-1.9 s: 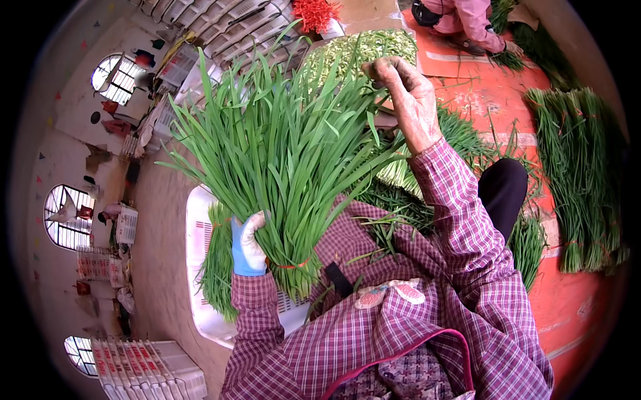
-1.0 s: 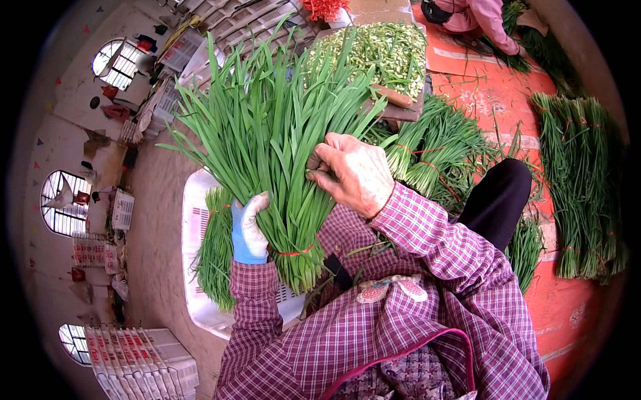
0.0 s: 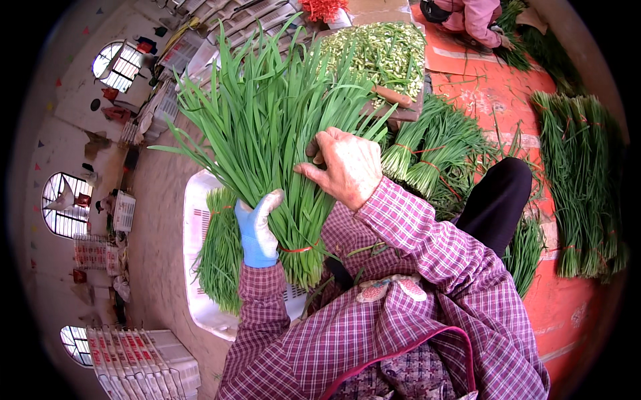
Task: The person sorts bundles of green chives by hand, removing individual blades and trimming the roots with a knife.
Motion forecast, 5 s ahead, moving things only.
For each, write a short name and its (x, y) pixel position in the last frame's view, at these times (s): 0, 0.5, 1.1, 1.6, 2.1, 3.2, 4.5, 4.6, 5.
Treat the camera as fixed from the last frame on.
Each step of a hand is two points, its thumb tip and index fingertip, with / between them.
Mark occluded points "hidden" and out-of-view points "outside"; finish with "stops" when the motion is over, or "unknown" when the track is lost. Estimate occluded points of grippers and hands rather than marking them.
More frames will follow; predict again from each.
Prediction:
chive bundle tied with a red band: (280, 162) (282, 164) (288, 162) (282, 156) (283, 156) (278, 156) (281, 129) stops
left hand: (274, 195)/(263, 176) (270, 197)/(264, 180) (270, 188)/(268, 176) (278, 180)/(265, 165) (276, 181)/(264, 166) (271, 180)/(263, 168) (254, 144)/(259, 132) stops
right hand: (301, 172)/(326, 156) (313, 159)/(320, 150) (387, 89)/(372, 110) (308, 187)/(326, 167) (316, 172)/(326, 166) (308, 210)/(308, 198) (329, 187)/(335, 180) (319, 190)/(330, 185) (323, 204)/(328, 193)

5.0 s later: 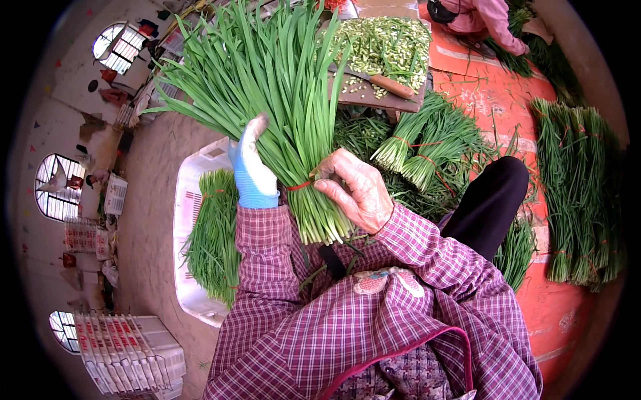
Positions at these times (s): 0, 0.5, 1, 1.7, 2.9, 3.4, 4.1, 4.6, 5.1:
chive bundle tied with a red band: (280, 110) (282, 105) (284, 103) (287, 101) (292, 96) (300, 83) (442, 104) (391, 85) (346, 66)
left hand: (257, 120)/(259, 110) (270, 117)/(257, 103) (273, 117)/(262, 100) (281, 117)/(264, 102) (276, 102)/(272, 91) (281, 76)/(275, 68) (393, 132)/(408, 136) (370, 85)/(380, 81) (331, 71)/(344, 66)
right hand: (321, 185)/(326, 175) (316, 141)/(321, 125) (313, 141)/(320, 122) (321, 141)/(326, 127) (317, 139)/(326, 127) (346, 155)/(355, 99) (466, 128)/(423, 119) (465, 131)/(460, 129) (393, 149)/(405, 143)

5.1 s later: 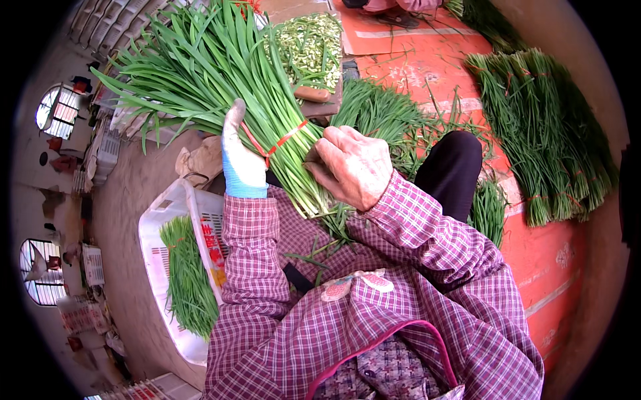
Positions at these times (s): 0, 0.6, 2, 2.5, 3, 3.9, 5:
chive bundle tied with a red band: (245, 95) (200, 118) (376, 117) (376, 115) (380, 110) hidden (365, 106)
chive bundle tied with a red band: hidden hidden (494, 109) (494, 109) (501, 98) (375, 95) (268, 201)
left hand: (234, 103)/(248, 92) (203, 115)/(212, 102) (348, 126)/(323, 109) (354, 151)/(335, 120) (360, 148)/(342, 118) (351, 132)/(356, 110) (267, 261)/(249, 237)
right hand: (314, 167)/(324, 157) (280, 191)/(287, 175) (491, 145)/(495, 142) (487, 110)/(504, 104) (506, 92)/(506, 92) (473, 62)/(472, 51) (308, 230)/(298, 224)

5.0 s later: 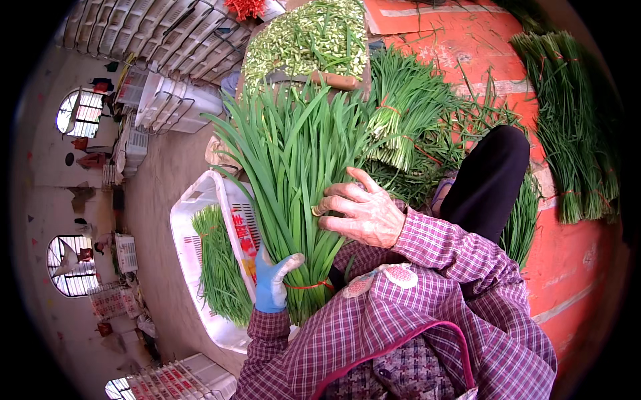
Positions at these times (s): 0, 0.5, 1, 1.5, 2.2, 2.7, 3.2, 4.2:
left hand: (295, 254)/(277, 229) (282, 252)/(264, 230) (278, 250)/(262, 228) (280, 250)/(265, 228) (284, 240)/(273, 222) (282, 237)/(268, 220) (289, 235)/(276, 219) (287, 237)/(277, 222)
right hand: (336, 224)/(326, 220) (341, 199)/(340, 186) (326, 178)/(328, 164) (309, 202)/(319, 198) (318, 209)/(322, 190) (333, 183)/(328, 171) (321, 205)/(316, 197) (291, 195)/(297, 184)

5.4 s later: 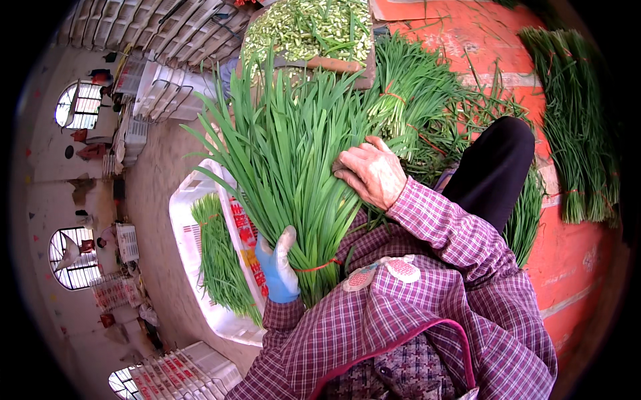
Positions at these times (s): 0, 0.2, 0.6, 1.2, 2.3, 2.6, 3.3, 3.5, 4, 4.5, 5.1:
chive bundle tied with a red band: (296, 182) (294, 183) (299, 184) (300, 182) (272, 183) (274, 183) (273, 181) (273, 182) (268, 180) (277, 180) (279, 182)
left hand: (285, 231)/(273, 217) (287, 231)/(272, 215) (292, 228)/(276, 211) (292, 222)/(278, 203) (260, 215)/(251, 202) (261, 217)/(253, 203) (262, 218)/(251, 205) (264, 219)/(251, 205) (259, 209)/(250, 195) (266, 209)/(254, 195) (268, 231)/(256, 213)
right hand: (339, 176)/(343, 167) (331, 171)/(336, 160) (311, 181)/(306, 170) (299, 218)/(297, 196) (308, 179)/(305, 172) (314, 179)/(315, 172) (317, 194)/(323, 180) (322, 197)/(325, 181) (310, 223)/(304, 205) (290, 286)/(284, 272) (319, 142)/(323, 129)

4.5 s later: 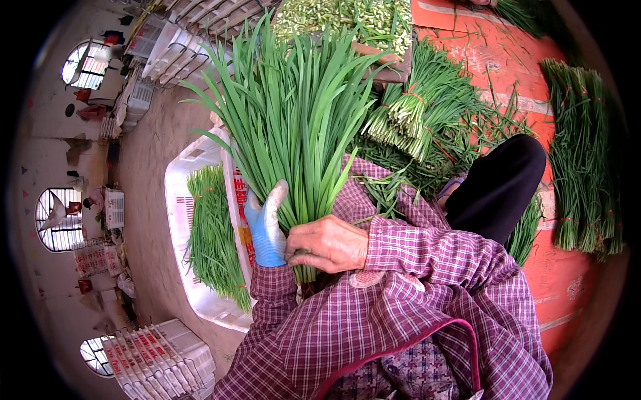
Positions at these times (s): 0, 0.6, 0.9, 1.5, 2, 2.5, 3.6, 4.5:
chive bundle tied with a red band: (298, 155) (297, 158) (307, 161) (309, 163) (312, 164) (321, 162) (312, 165) (312, 166)
left hand: (281, 184)/(268, 168) (279, 209)/(267, 188) (283, 215)/(267, 191) (283, 218)/(263, 198) (283, 218)/(267, 198) (291, 217)/(283, 198) stops
right hand: (296, 270)/(292, 254) (359, 121)/(365, 109) (366, 96)/(371, 80) (393, 64)/(395, 58) (351, 158)/(356, 145) (325, 178)/(318, 167) (337, 175)/(335, 163) (322, 151)/(334, 140)

